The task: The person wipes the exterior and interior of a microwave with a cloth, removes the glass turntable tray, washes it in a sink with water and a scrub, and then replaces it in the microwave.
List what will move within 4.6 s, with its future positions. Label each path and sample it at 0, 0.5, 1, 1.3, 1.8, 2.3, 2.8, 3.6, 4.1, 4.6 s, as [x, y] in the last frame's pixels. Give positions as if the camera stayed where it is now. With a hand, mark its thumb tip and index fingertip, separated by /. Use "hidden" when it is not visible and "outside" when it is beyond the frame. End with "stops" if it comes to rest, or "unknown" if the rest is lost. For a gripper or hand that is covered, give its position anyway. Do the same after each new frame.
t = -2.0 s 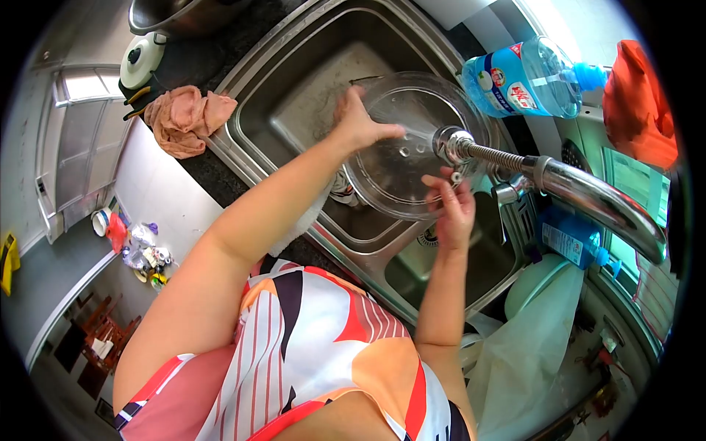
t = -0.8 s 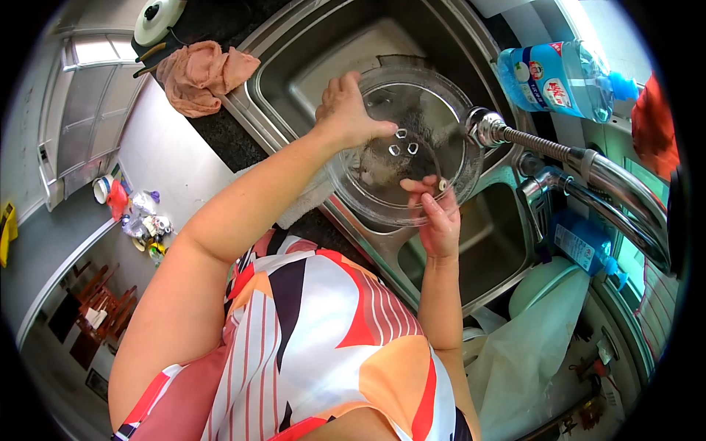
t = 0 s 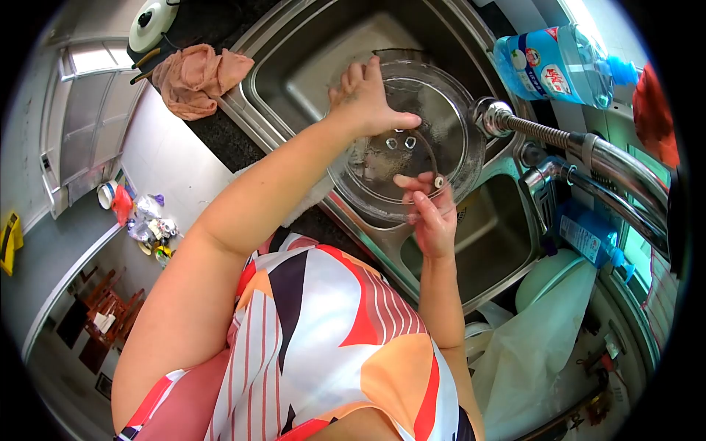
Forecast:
round glass turntable tray: [404, 141] [399, 147] [397, 146] [402, 164] [341, 117] [320, 135] [308, 152] [298, 151] [297, 153] [295, 158]
dark roller ring with small wheels: [397, 168] [393, 171] [388, 170] [414, 177] [473, 239] hidden hidden hidden hidden hidden
dark steel wool scrubber: hidden hidden hidden hidden [416, 132] [416, 132] [420, 118] [287, 144] [291, 150] [330, 123]
left hand: [409, 123]/[368, 61] [403, 124]/[368, 67] [407, 123]/[369, 69] [368, 114]/[374, 101] [277, 137]/[296, 103] [283, 164]/[290, 130] [275, 186]/[282, 155] [277, 188]/[283, 156] [277, 192]/[282, 158] [280, 194]/[283, 158]
right hand: [419, 195]/[424, 176] [414, 200]/[420, 180] [407, 199]/[414, 180] [440, 212]/[438, 192] [494, 254]/[481, 248] [441, 158]/[449, 157] [423, 124]/[428, 112] [292, 126]/[297, 125] [300, 130]/[304, 129] [325, 127]/[329, 128]

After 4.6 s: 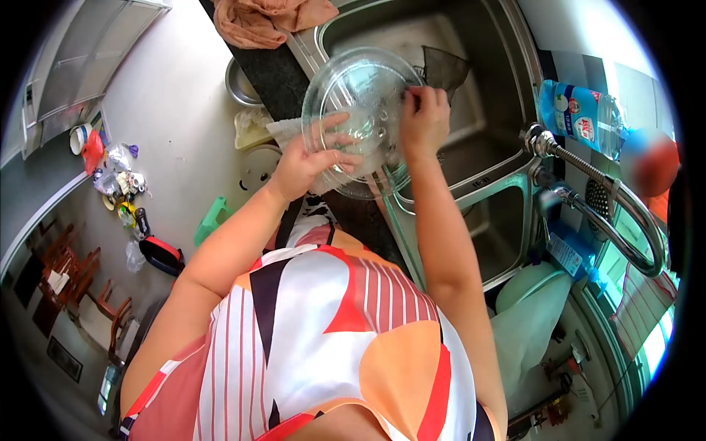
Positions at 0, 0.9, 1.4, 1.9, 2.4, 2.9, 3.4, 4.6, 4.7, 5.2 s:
round glass turntable tray: [364, 122] [372, 117] [374, 125] [381, 126] [381, 125] [385, 127] [384, 126] [490, 117] [483, 120] [501, 117]
dark steel wool scrubber: [409, 99] [350, 142] [397, 72] [392, 133] [372, 107] [383, 106] [376, 98] [521, 210] [513, 166] [496, 151]
left hand: [338, 156]/[346, 119] [331, 163]/[341, 114] [335, 159]/[344, 113] [337, 162]/[347, 114] [335, 163]/[345, 116] [339, 164]/[351, 116] [335, 164]/[346, 117] [460, 109]/[468, 94] [454, 104]/[461, 98] [462, 97]/[477, 103]
right hand: [398, 102]/[402, 104] [349, 141]/[350, 137] [382, 84]/[386, 82] [384, 131]/[389, 129] [390, 120]/[393, 119] [382, 119]/[387, 117] [386, 114]/[390, 110] [534, 208]/[545, 204] [524, 175]/[537, 170] [487, 129]/[505, 120]

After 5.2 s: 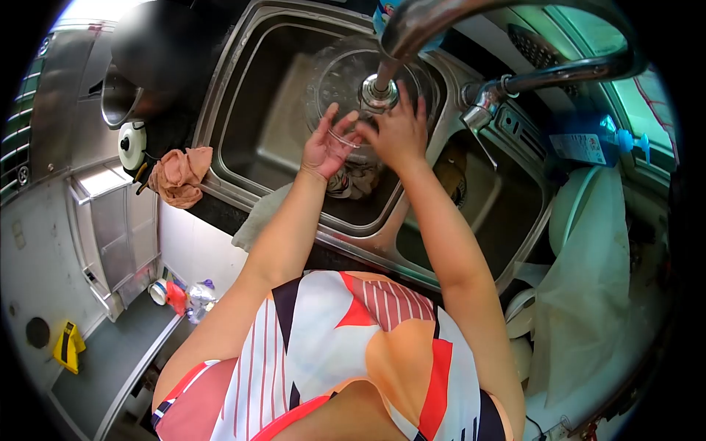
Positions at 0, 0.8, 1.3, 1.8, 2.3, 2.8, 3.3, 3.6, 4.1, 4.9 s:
round glass turntable tray: [366, 97] [364, 118] [379, 111] [293, 113] [329, 128] [366, 98] [264, 126] [219, 165] [174, 241] [188, 245]
dark roller ring with small wheels: hidden [444, 186] [464, 187] [366, 111] [412, 144] [459, 172] [416, 168] [321, 183] [300, 242] [358, 280]
dark steel wool scrubber: [395, 122] [367, 123] stops
left hand: [320, 121]/[342, 107] [347, 122]/[359, 115] [354, 111]/[358, 103] [264, 114]/[265, 102] [316, 128]/[321, 116] [357, 113]/[365, 112] [233, 131]/[233, 123] [183, 201]/[186, 191] [175, 273]/[172, 263] [188, 269]/[185, 258]
right hand: [359, 121]/[367, 97] [465, 178]/[471, 167] [465, 195]/[467, 191] [382, 97]/[372, 92] [436, 132]/[414, 139] [495, 170]/[480, 161] [418, 191]/[405, 189] [323, 214]/[325, 201] [318, 278]/[296, 271] [363, 310]/[339, 288]

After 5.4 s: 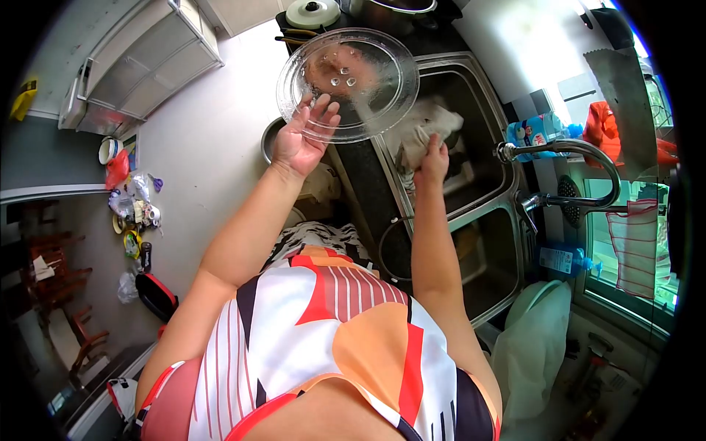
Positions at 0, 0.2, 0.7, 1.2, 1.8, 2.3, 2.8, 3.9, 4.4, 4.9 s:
round glass turntable tray: [347, 84] [379, 89] [420, 109] [388, 108] [397, 122] [395, 123] [409, 89] [412, 80] [419, 91] [379, 92]
pale grey-white cloth: [421, 135] [407, 135] [396, 113] [414, 120] [434, 55] [435, 114] [450, 129] [427, 134] [405, 149] [405, 164]
left hand: [306, 108]/[313, 97] [340, 116]/[343, 105] [370, 126]/[374, 123] [362, 131]/[364, 115] [371, 135]/[376, 113] [360, 118]/[362, 101] [357, 106]/[373, 99] [348, 67]/[357, 70] [418, 55]/[419, 61] [364, 122]/[371, 76]
right hand: [433, 135]/[426, 133] [446, 148]/[419, 120] [444, 131]/[409, 105] [396, 139]/[403, 125] [440, 65]/[449, 69] [432, 119]/[436, 119] [439, 132]/[442, 120] [424, 129]/[424, 117] [434, 148]/[446, 126] [422, 160]/[438, 136]

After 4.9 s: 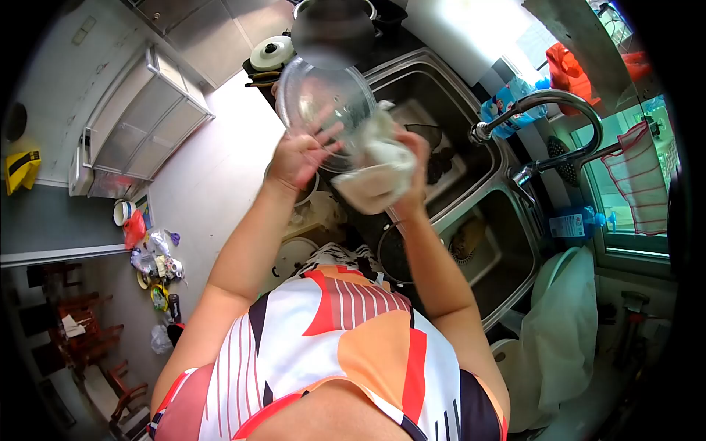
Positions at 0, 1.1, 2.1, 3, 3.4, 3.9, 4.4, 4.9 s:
round glass turntable tray: [325, 112] [356, 134] [363, 120] [352, 162] [341, 160] [333, 125] [253, 152] [248, 214]
pale grey-white cloth: [375, 171] [369, 168] [399, 147] [361, 140] [369, 122] [379, 140] [335, 151] [349, 182]
left hand: [317, 142]/[317, 100] [329, 160]/[330, 129] [317, 142]/[312, 111] [330, 173]/[334, 153] [313, 186]/[311, 142] [303, 145]/[291, 119] [222, 186]/[210, 163] [224, 240]/[214, 218]
right hand: [380, 161]/[389, 135] [341, 194]/[350, 156] [412, 151]/[400, 139] [337, 157]/[344, 127] [374, 109]/[372, 110] [382, 139]/[376, 134] [320, 180]/[321, 158] [394, 223]/[387, 198]

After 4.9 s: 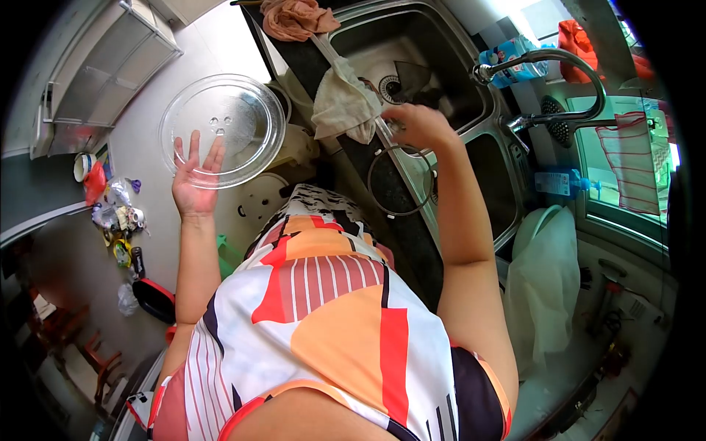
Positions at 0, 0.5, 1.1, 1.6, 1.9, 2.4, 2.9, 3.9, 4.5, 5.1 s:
round glass turntable tray: [223, 130] [203, 164] [180, 276] [164, 325] [174, 334] [137, 326] [135, 339] [157, 378] [170, 379] [175, 382]
dark roller ring with small wheels: [400, 180] [451, 73] [221, 75] [126, 283] [98, 312] [79, 235] [95, 326] [210, 432] [238, 431] [232, 434]
left hand: [193, 160]/[182, 137] [180, 192]/[177, 168] [180, 295]/[173, 286] [170, 339]/[169, 333] [178, 348]/[180, 343] [144, 337]/[149, 336] [142, 347]/[150, 347] [151, 373]/[162, 372] [161, 372]/[173, 372] [167, 376]/[179, 375]
right hand: [390, 146]/[383, 120] [494, 65]/[478, 60] [256, 1]/[247, 5] [109, 251]/[115, 251] [75, 280]/[83, 283] [75, 231]/[78, 226] [85, 318]/[87, 315] [197, 432]/[198, 430] [225, 429]/[225, 427] [220, 427]/[225, 429]

